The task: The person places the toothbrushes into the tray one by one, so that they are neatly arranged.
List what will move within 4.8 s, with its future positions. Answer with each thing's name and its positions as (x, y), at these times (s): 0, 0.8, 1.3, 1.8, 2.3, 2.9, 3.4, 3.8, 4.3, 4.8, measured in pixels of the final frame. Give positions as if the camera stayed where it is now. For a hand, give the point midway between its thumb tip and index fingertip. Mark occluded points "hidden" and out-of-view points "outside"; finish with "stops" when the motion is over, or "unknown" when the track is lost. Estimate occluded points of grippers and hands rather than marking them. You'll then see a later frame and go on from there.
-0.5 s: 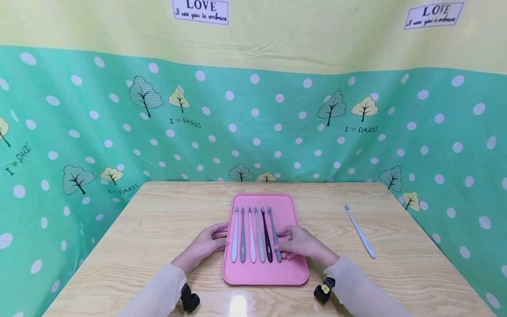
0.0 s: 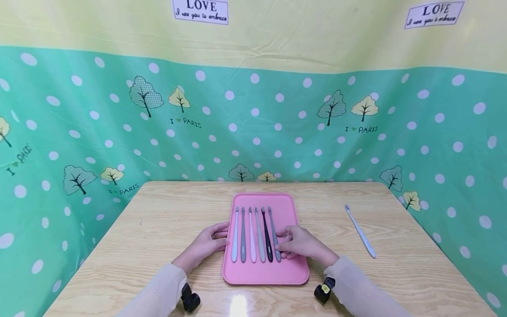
right hand: (273, 243) (273, 242) (273, 242) (281, 240) (305, 234) (338, 231) (355, 234) (364, 240) (366, 242) (366, 244)

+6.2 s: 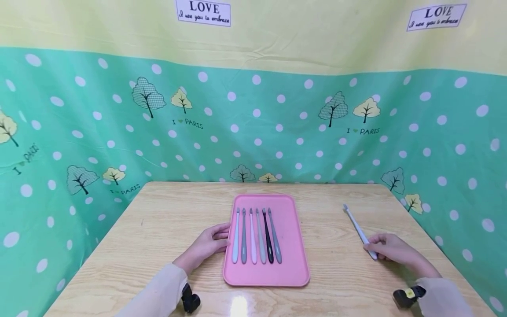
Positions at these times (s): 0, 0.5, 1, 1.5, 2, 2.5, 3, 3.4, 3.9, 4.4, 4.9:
light blue toothbrush: (360, 232) (352, 228) (343, 225) (325, 226) (308, 228) (294, 232) (288, 233) (287, 234) stops
right hand: (365, 247) (357, 245) (346, 244) (327, 245) (308, 245) (294, 246) (287, 248) stops

